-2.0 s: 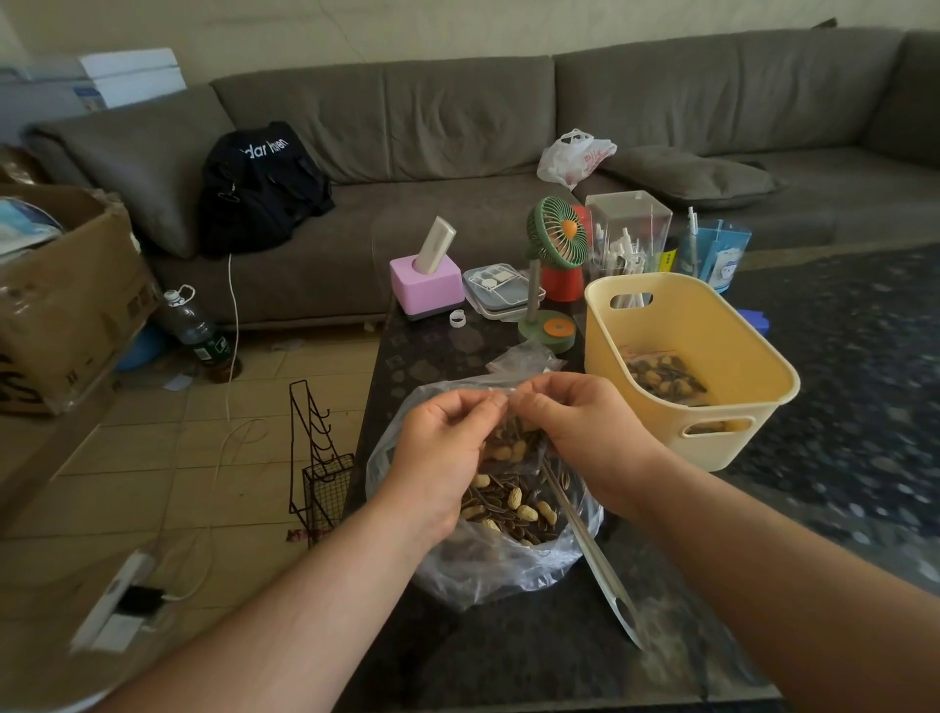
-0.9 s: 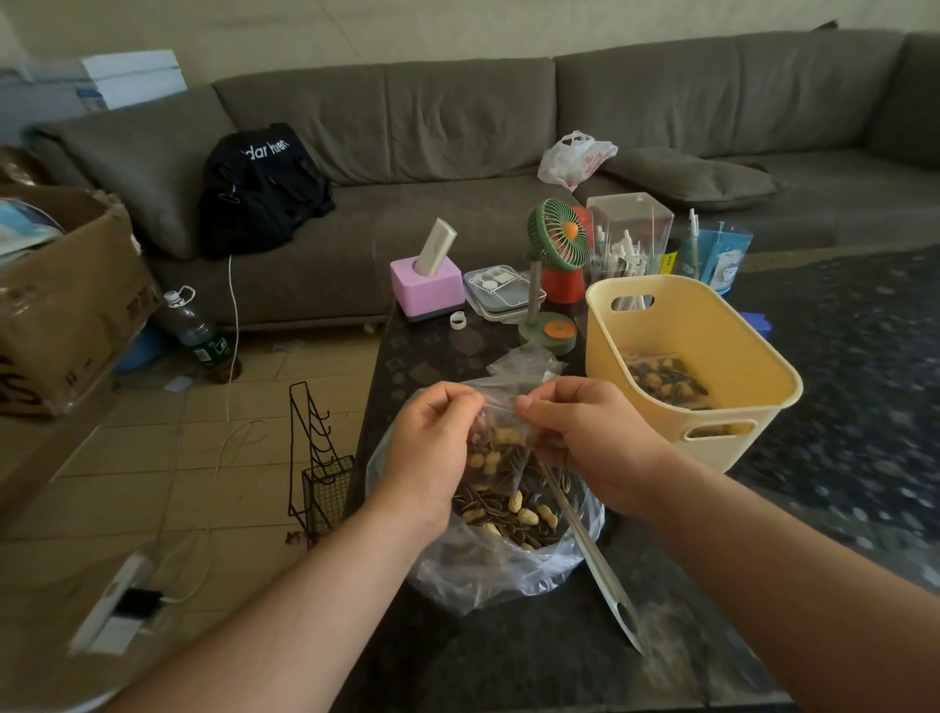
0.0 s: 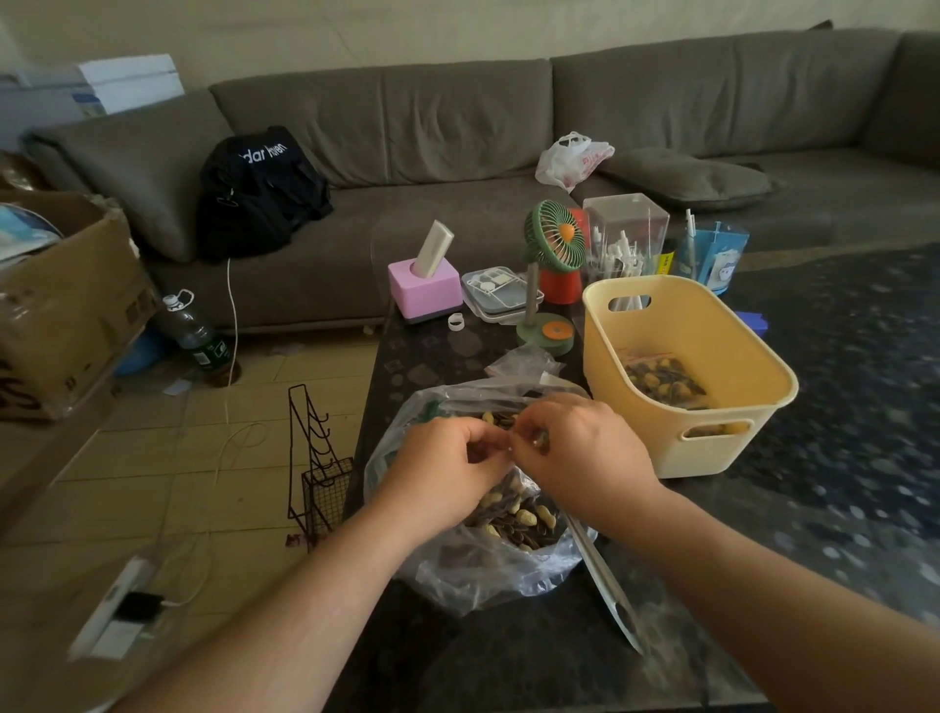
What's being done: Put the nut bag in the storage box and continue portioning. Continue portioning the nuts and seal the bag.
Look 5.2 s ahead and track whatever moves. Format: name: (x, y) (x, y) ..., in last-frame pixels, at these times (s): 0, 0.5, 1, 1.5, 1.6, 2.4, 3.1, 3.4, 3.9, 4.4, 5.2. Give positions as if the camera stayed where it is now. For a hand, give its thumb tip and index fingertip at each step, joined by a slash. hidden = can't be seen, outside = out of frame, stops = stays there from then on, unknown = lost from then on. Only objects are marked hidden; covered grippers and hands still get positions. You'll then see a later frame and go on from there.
small clear zip bag of nuts: (502, 488) (504, 469) (499, 476) (504, 458) (500, 461) (516, 430) (502, 410) (520, 394) (702, 269) (648, 359) (648, 368)
yellow plastic storage box: (686, 373) (686, 373) (686, 373) (686, 373) (686, 373) (686, 373) (686, 373) (686, 373) (686, 373) (709, 362) (723, 370)
left hand: (512, 446)/(517, 437) (503, 429)/(512, 424) (503, 434)/(510, 433) (496, 412)/(507, 417) (498, 414)/(511, 415) (506, 420)/(499, 401) (499, 401)/(487, 369) (510, 379)/(513, 364) (593, 310)/(591, 321) (641, 375)/(652, 323) (651, 391)/(623, 326)
right hand: (509, 432)/(514, 435) (524, 418)/(510, 432) (525, 404)/(522, 415) (518, 395)/(512, 408) (498, 425)/(501, 430) (550, 373)/(534, 401) (515, 388)/(506, 400) (528, 365)/(514, 376) (725, 230)/(710, 241) (659, 333)/(676, 318) (635, 393)/(623, 356)

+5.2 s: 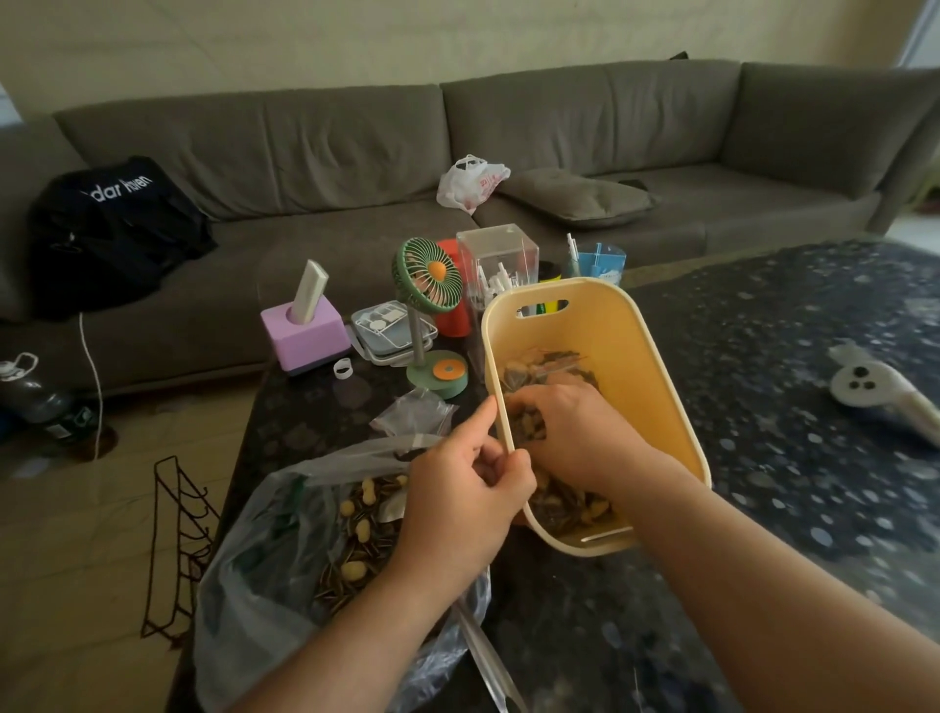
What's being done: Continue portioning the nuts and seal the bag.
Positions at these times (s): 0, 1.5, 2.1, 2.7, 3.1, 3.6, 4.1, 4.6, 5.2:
small clear zip bag with red strip: hidden (353, 390) (339, 511) (330, 456) (374, 488) (375, 534) (310, 585) (319, 661) (315, 547)
long metal spoon: (473, 635) (473, 635) (473, 635) (473, 635) (473, 635) (473, 635) (461, 616) (412, 537) (470, 488)
yellow plastic storage box: (590, 416) (571, 417) stops
large clear plastic bag of nuts and seeds: (341, 570) (341, 570) (341, 570) (341, 570) (341, 570) (341, 570) (341, 570) (341, 570) (363, 552)
left hand: (520, 449)/(487, 378) (348, 402)/(330, 405) (379, 528)/(371, 503) (349, 482)/(353, 484) (364, 483)/(354, 501) (419, 568)/(393, 480) (325, 620)/(341, 563) outside/(338, 672) (348, 555)/(345, 546)
right hand: (517, 440)/(503, 401) (491, 362)/(468, 347) (330, 502)/(358, 501) (374, 455)/(372, 492) (403, 467)/(395, 479) (405, 514)/(387, 495) (479, 599)/(435, 616) (416, 528)/(404, 513) (455, 472)/(445, 501)

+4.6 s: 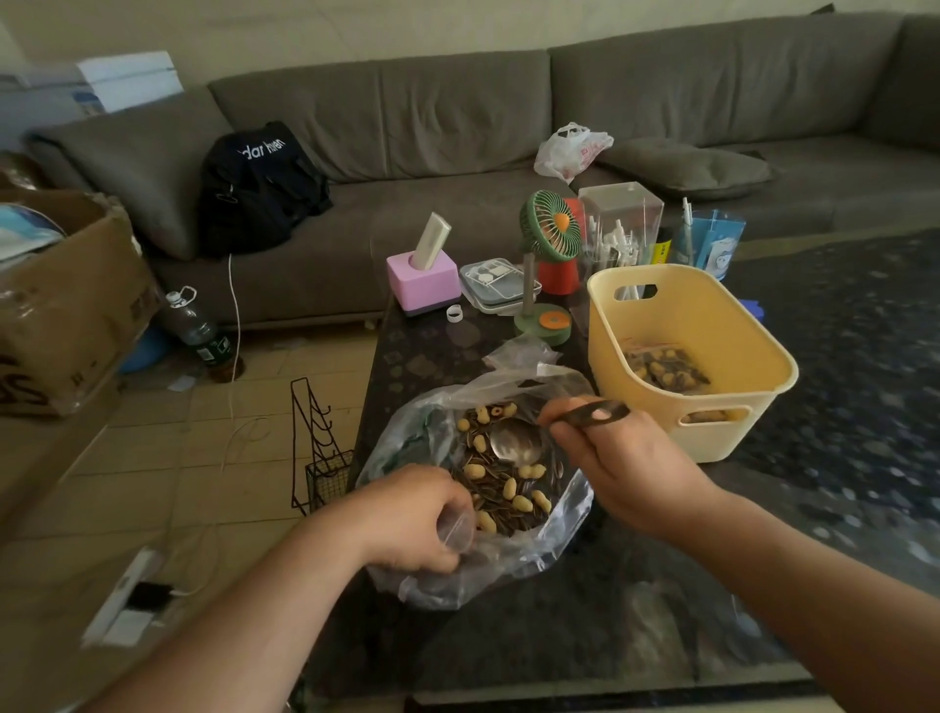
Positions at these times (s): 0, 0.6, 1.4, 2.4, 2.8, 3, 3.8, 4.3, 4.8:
small clear zip bag with red strip: (455, 526) (470, 428) (463, 443) (475, 437) (475, 435) (467, 429) (488, 440) (490, 436) (487, 429)
long metal spoon: (555, 426) (602, 398) (587, 401) (602, 374) (601, 373) (602, 368) (559, 305) (536, 327) (531, 336)
large clear plastic bag of nuts and seeds: (479, 485) (502, 441) (497, 466) (489, 480) stops
left hand: (461, 564)/(471, 537) (496, 438)/(494, 430) (480, 478)/(496, 464) (498, 456)/(485, 418) (512, 455)/(493, 417) (509, 443)/(478, 405) (537, 466)/(498, 411) (531, 456)/(492, 404) (523, 442)/(488, 406)
right hand: (557, 420)/(537, 417) (583, 388)/(571, 412) (563, 397)/(554, 418) (592, 356)/(580, 390) (589, 359)/(578, 387) (591, 353)/(580, 384) (534, 316)/(550, 351) (518, 338)/(532, 360) (511, 347)/(517, 354)

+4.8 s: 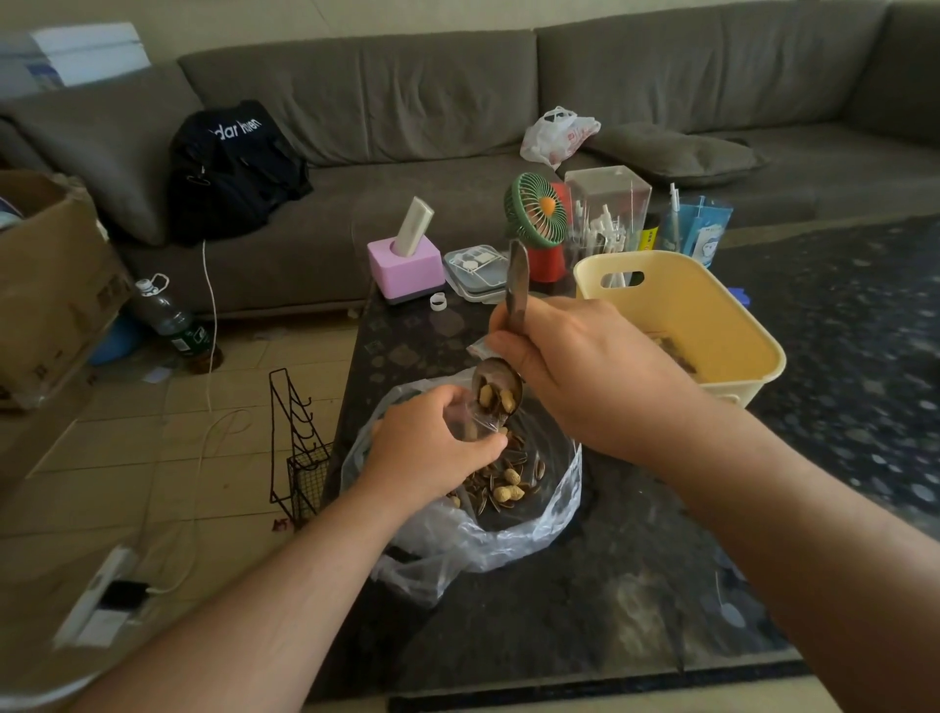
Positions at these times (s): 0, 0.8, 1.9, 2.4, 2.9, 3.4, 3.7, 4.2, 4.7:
small clear zip bag with red strip: (470, 420) (454, 410) (455, 407) (423, 402) (453, 414) (468, 410) (468, 410) (465, 406) (462, 402)
long metal spoon: (514, 323) (516, 325) (514, 381) (574, 373) (602, 315) (546, 315) (535, 322) (520, 337) (513, 344)
left hand: (507, 434)/(472, 397) (482, 416)/(461, 395) (475, 391)/(473, 384) (448, 409)/(435, 389) (487, 436)/(468, 391) (505, 420)/(491, 402) (504, 419)/(486, 397) (500, 414)/(485, 402) (492, 409)/(477, 398)
right hand: (493, 335)/(500, 342) (503, 333)/(507, 338) (499, 388)/(504, 395) (566, 360)/(552, 383) (587, 301)/(575, 333) (520, 323)/(524, 334) (516, 333)/(519, 340) (502, 343)/(508, 343) (507, 344)/(500, 342)

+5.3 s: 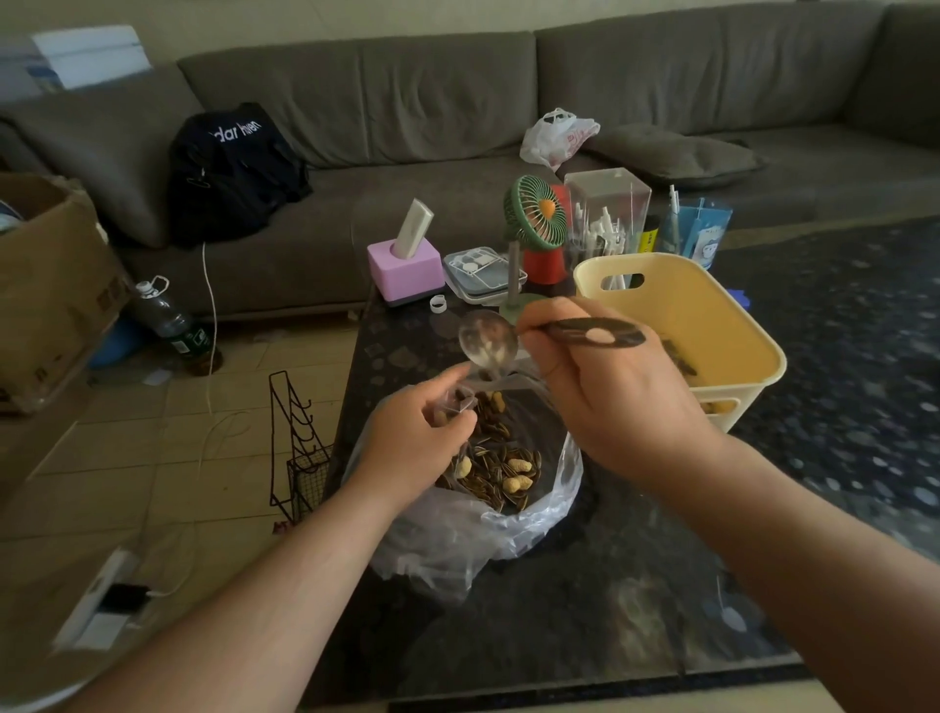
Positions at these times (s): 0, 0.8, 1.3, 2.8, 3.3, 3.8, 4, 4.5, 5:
small clear zip bag with red strip: (452, 410) (444, 430) (467, 408) (481, 393) (501, 407) (491, 406) stops
long metal spoon: (543, 335) (552, 502) (556, 526) stops
left hand: (471, 410)/(472, 362) (432, 427)/(446, 436) (440, 406)/(449, 392) (513, 407)/(525, 376) (496, 400)/(508, 379) (482, 373)/(490, 368) (474, 368)/(487, 368) (464, 368)/(477, 370) (461, 371)/(474, 372)
right hand: (541, 326)/(528, 321) (559, 500)/(504, 471) (500, 429)/(500, 393) (499, 389)/(490, 381) (508, 373)/(502, 371) (513, 371)/(514, 379) (520, 365)/(517, 376) (523, 372)/(522, 379) (518, 376)/(518, 382)

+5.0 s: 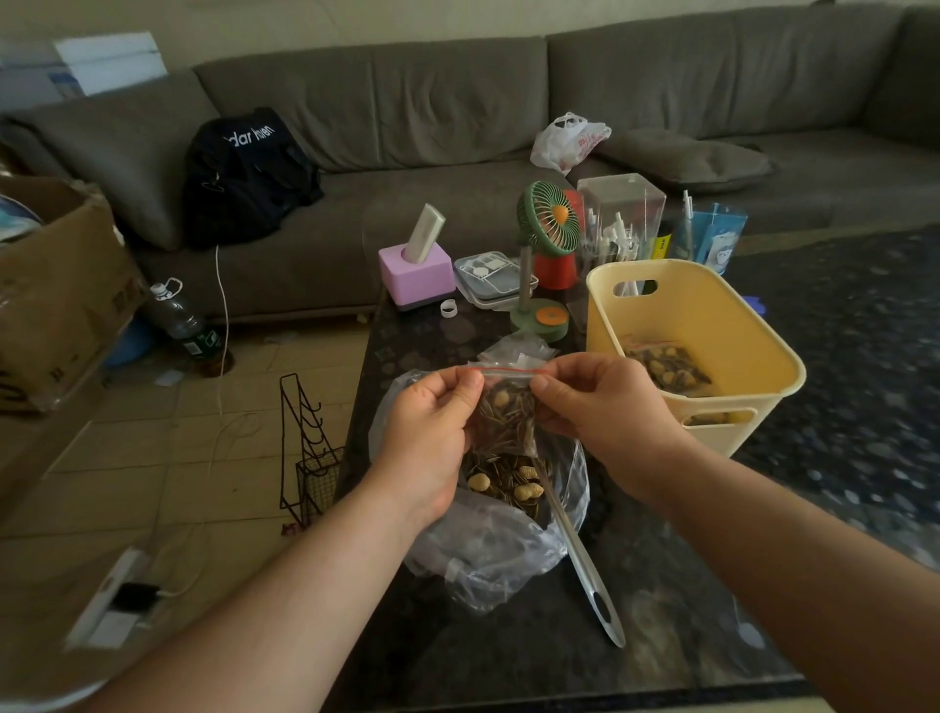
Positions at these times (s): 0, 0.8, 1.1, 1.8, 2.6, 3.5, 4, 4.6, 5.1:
left hand: (473, 377)/(487, 379) (478, 381)/(491, 379) (482, 379)/(496, 375) (500, 394)/(518, 387) (500, 385)/(519, 382) (501, 386)/(514, 385) (485, 377)/(500, 376) (492, 373)/(498, 375) (508, 387)/(518, 385)
right hand: (532, 383)/(531, 390) (526, 381)/(525, 392) (528, 377)/(525, 385) (519, 389)/(517, 395) (517, 384)/(516, 391) (514, 383)/(513, 396) (520, 382)/(520, 391) (524, 394)/(531, 398) (531, 379)/(548, 390)

